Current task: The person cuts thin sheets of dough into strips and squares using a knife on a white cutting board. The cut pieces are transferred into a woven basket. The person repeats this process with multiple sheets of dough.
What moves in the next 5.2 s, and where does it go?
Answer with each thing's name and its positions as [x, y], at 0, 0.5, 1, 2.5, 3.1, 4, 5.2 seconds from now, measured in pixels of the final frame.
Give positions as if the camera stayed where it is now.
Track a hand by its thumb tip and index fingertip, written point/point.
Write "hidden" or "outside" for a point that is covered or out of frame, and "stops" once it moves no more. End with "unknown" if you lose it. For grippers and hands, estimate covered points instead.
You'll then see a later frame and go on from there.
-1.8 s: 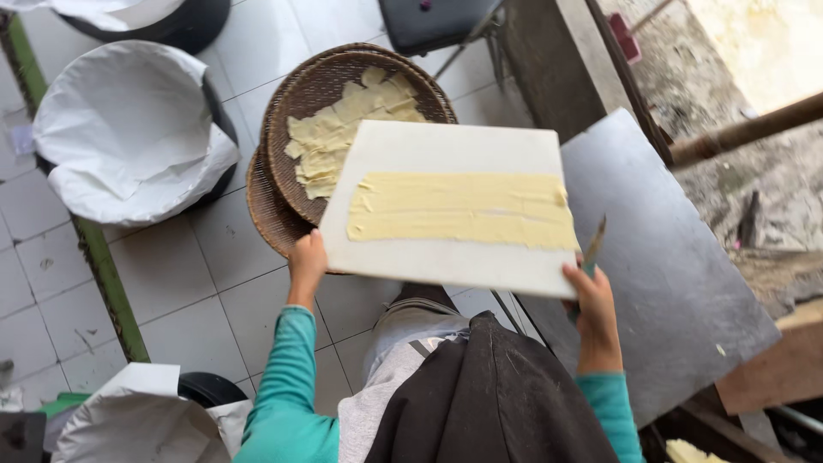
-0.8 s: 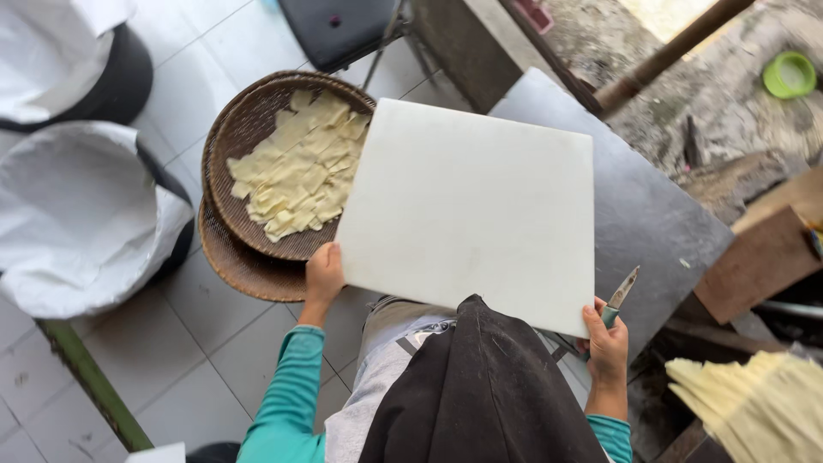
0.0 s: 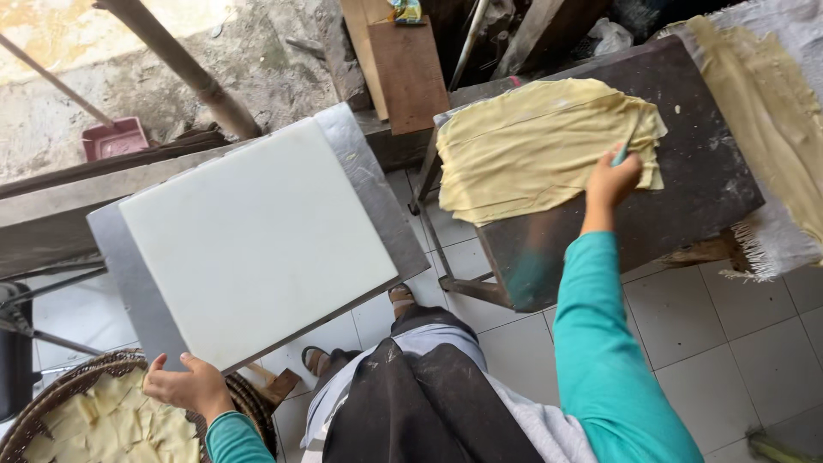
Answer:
teal-handled knife: [625, 147] [657, 127] hidden [616, 134] [656, 120] [624, 139] [407, 75]
narrow dough strip: hidden hidden hidden hidden hidden [509, 182] [408, 194]
long dough strip: hidden hidden hidden hidden hidden [515, 168] [398, 194]
jagged dough strip: hidden hidden hidden hidden hidden [494, 184] [395, 214]
left hand: [184, 356]/[161, 359] [257, 328]/[242, 329] outside [488, 199]/[494, 183] [532, 151]/[530, 140] [455, 166]/[464, 154] [354, 228]/[361, 206]
right hand: [609, 150]/[616, 147] [649, 135]/[677, 126] [462, 134]/[462, 124] [606, 141]/[614, 143] [635, 130]/[645, 132] [604, 137]/[619, 136] [377, 78]/[390, 64]

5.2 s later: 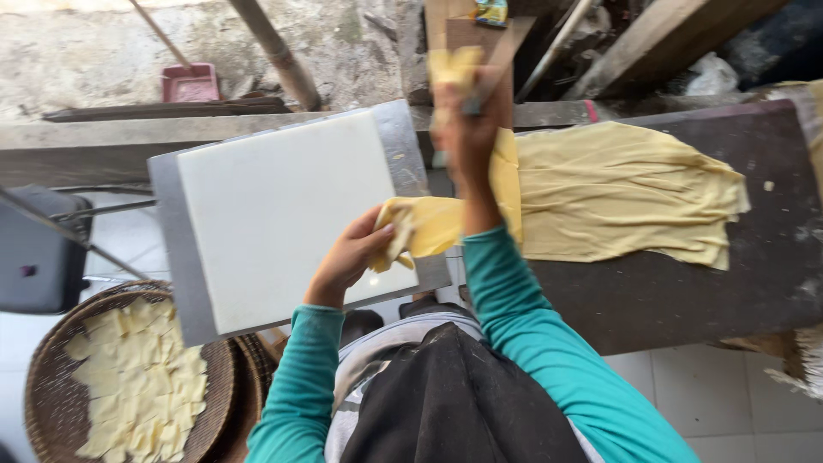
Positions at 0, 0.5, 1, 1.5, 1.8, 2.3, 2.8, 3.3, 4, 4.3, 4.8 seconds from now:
teal-handled knife: [478, 93] [348, 192] [463, 186] [390, 144] [368, 152] [351, 142] [289, 112] [142, 119] [390, 97] [394, 134] [397, 122]
narrow dough strip: [450, 212] [296, 172] [283, 170] [283, 170] [283, 170] [273, 176] [206, 174] [17, 142] [295, 144] [298, 154] [294, 144]
long dough strip: [444, 221] [304, 190] [313, 192] stops
jagged dough strip: [433, 231] [322, 240] [325, 237] [320, 241] stops
left hand: [388, 229]/[400, 209] [254, 261]/[220, 250] [240, 256]/[240, 251] [281, 185]/[293, 165] [298, 197]/[302, 185] [242, 193]/[235, 179] [226, 249]/[226, 247] [272, 172]/[229, 149] [247, 170]/[246, 165] [236, 156]/[244, 158] [231, 163]/[215, 152]
right hand: [447, 89]/[464, 78] [340, 197]/[343, 189] [453, 196]/[460, 192] [386, 162]/[393, 145] [370, 168]/[373, 152] [347, 158]/[361, 150] [286, 124]/[301, 119] [145, 122]/[126, 107] [385, 123]/[392, 110] [386, 152]/[399, 140] [385, 126]/[398, 116]

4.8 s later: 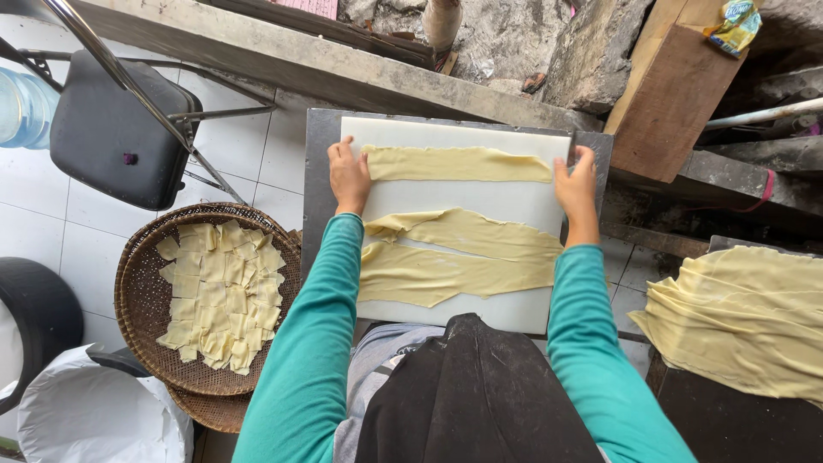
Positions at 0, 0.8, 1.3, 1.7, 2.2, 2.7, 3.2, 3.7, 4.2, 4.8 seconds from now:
teal-handled knife: [571, 157] [552, 168] [566, 170] [507, 167] [481, 171] [445, 180] [422, 199] [447, 219] [560, 156] [521, 149]
left hand: [363, 151]/[348, 134] [512, 165]/[520, 156] [518, 136]/[536, 120] [490, 153]/[522, 159] [463, 162]/[512, 155] [421, 162]/[467, 144] [397, 168]/[437, 145] [398, 167]/[420, 134] [392, 166]/[394, 161] [413, 159]/[417, 158]
right hand: [555, 157]/[573, 148] [538, 177]/[550, 170] [557, 181]/[566, 170] [500, 186]/[510, 155] [478, 194]/[489, 166] [443, 210]/[453, 180] [421, 226]/[428, 197] [446, 235]/[454, 210] [548, 171]/[555, 164] [512, 167]/[523, 155]

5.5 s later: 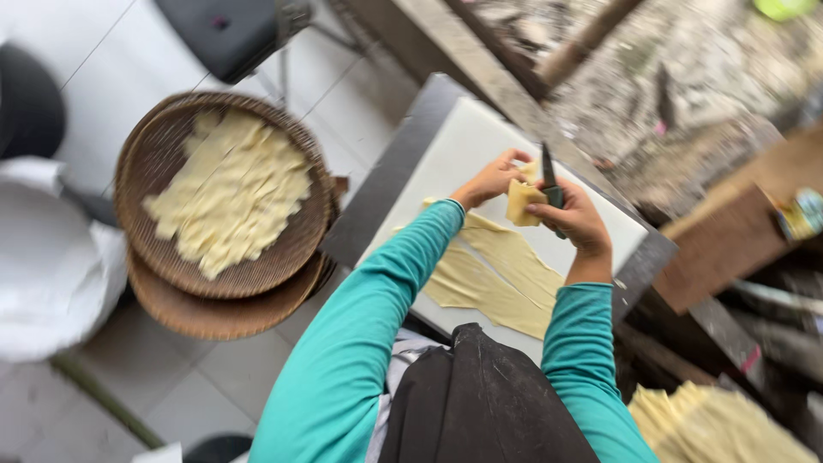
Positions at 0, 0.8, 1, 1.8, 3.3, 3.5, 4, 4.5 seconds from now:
teal-handled knife: [550, 184] [531, 210] [582, 256] [615, 280] hidden [623, 300] [644, 290] [642, 323]
narrow dough strip: [525, 195] [217, 230] hidden hidden hidden hidden hidden hidden
long dough strip: [502, 248] [502, 248] [502, 248] [530, 223] [532, 213] stops
jagged dough strip: [476, 286] [476, 286] [476, 286] [493, 254] [515, 263] [504, 267] stops
small dough offcut: hidden hidden hidden hidden [630, 302] [643, 284] [630, 278] [628, 306]
left hand: [525, 177]/[532, 160] [268, 242]/[250, 240] [368, 195]/[349, 176] [471, 167]/[473, 151] [451, 135]/[447, 132] [471, 155]/[452, 133] [472, 186]/[456, 152] [473, 190]/[469, 159]
right hand: [531, 208]/[537, 189] [509, 216]/[522, 207] [559, 263]/[578, 253] [607, 278]/[614, 282] [642, 322]/[642, 318] [619, 311]/[626, 306] [632, 300]/[652, 280] [636, 324]/[648, 323]

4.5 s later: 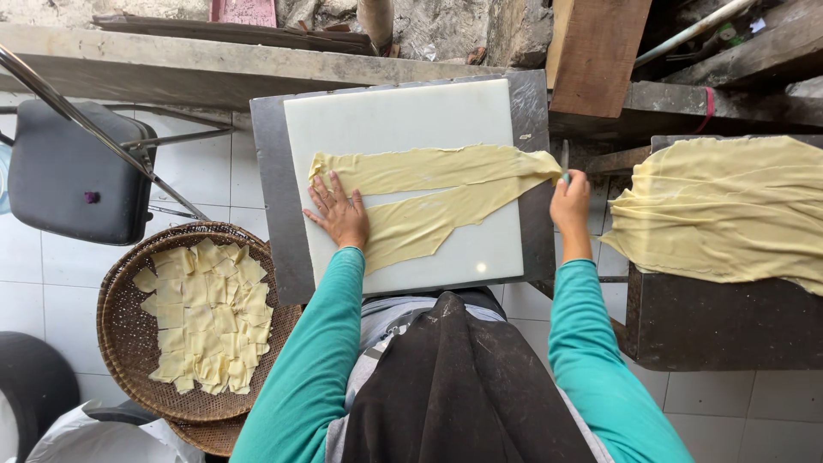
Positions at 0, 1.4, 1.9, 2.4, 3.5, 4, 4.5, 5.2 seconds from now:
teal-handled knife: [566, 170] [562, 213] [539, 162] [458, 163] [433, 131] [441, 131] [446, 164] [471, 127]
small dough offcut: [547, 166] [607, 152] [489, 166] [428, 191] [394, 109] stops
left hand: [355, 189]/[332, 170] [596, 150]/[594, 146] [486, 165]/[494, 158] [432, 200]/[430, 182] [405, 154]/[384, 113] [422, 143]/[414, 112] [431, 131]/[423, 100] [418, 158]/[409, 112]
right hand: [562, 175]/[570, 165] [561, 217]/[555, 220] [515, 173]/[516, 168] [435, 173]/[436, 175] [439, 139]/[429, 127] [443, 138]/[443, 113] [455, 197]/[454, 163] [480, 128]/[449, 127]

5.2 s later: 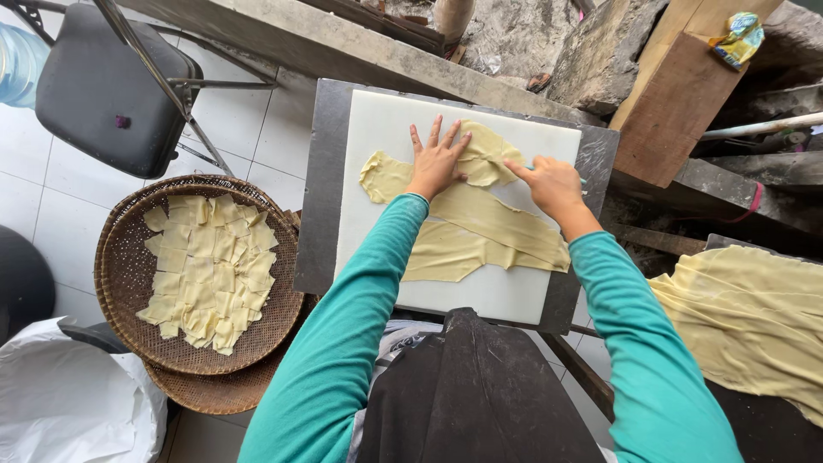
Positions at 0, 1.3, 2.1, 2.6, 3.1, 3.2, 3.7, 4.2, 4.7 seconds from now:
teal-handled knife: [527, 170] [357, 196] [378, 219] [558, 200] [550, 159] [551, 154] [564, 133] [513, 169] [485, 158]
long dough strip: [465, 208] [465, 208] [465, 208] [465, 208] [445, 168] [445, 171] [439, 165] stops
small dough offcut: [486, 154] [376, 194] [273, 286] [273, 286] [273, 286] [273, 286] [273, 286] [273, 286] hidden
left hand: [464, 181]/[469, 135] [338, 214]/[353, 199] [274, 295]/[253, 294] [381, 193]/[347, 179] [345, 151]/[337, 150] [342, 154]/[333, 150] [331, 170]/[312, 158] [526, 156]/[545, 160] [484, 142]/[509, 150]
right hand: [536, 173]/[505, 162] [345, 217]/[348, 208] [368, 231]/[379, 217] [545, 213]/[561, 207] [539, 177]/[557, 171] [539, 169]/[557, 165] [552, 142]/[573, 127] [506, 189]/[519, 159] [476, 180]/[487, 150]

